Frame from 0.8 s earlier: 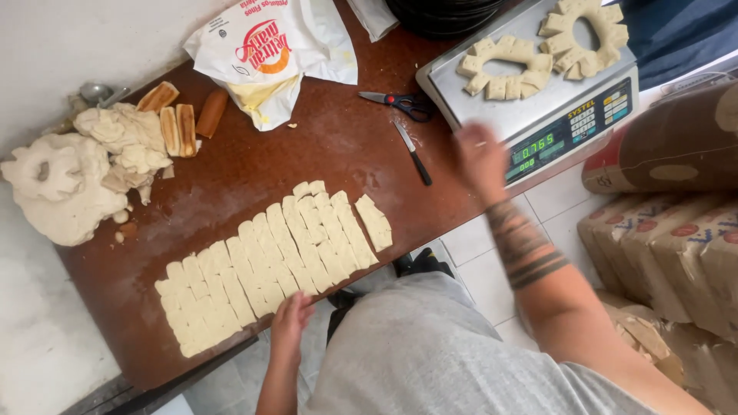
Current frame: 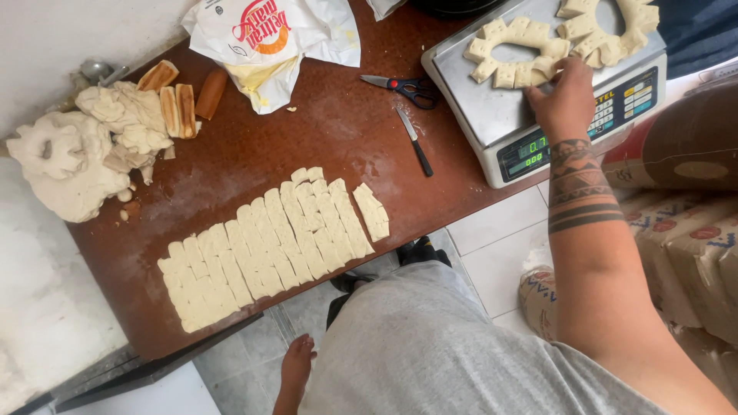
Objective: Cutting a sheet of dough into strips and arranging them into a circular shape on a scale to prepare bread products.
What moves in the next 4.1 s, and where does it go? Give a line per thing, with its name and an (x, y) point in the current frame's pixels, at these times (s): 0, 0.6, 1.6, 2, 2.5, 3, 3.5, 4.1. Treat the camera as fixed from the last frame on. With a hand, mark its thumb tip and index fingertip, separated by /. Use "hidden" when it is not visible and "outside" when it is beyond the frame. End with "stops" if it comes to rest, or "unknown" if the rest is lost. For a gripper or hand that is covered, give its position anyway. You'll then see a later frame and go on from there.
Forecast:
right hand: (529, 89)/(555, 72) (545, 81)/(553, 67) (528, 95)/(527, 86) (510, 112)/(511, 100) (513, 104)/(521, 87) (525, 78)/(527, 86) (522, 98)/(512, 95) (475, 111)/(478, 109)

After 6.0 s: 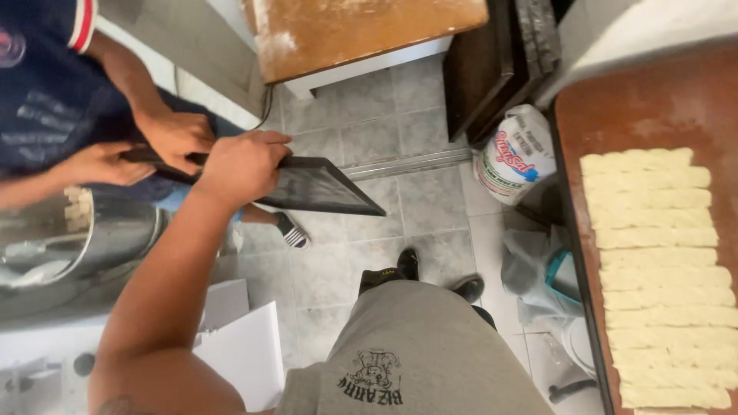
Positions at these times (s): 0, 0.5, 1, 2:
black rectangular baking tray: (283, 184) (365, 127) (469, 92) (407, 21)
left hand: (274, 163)/(281, 161) (142, 91)/(170, 63) unknown

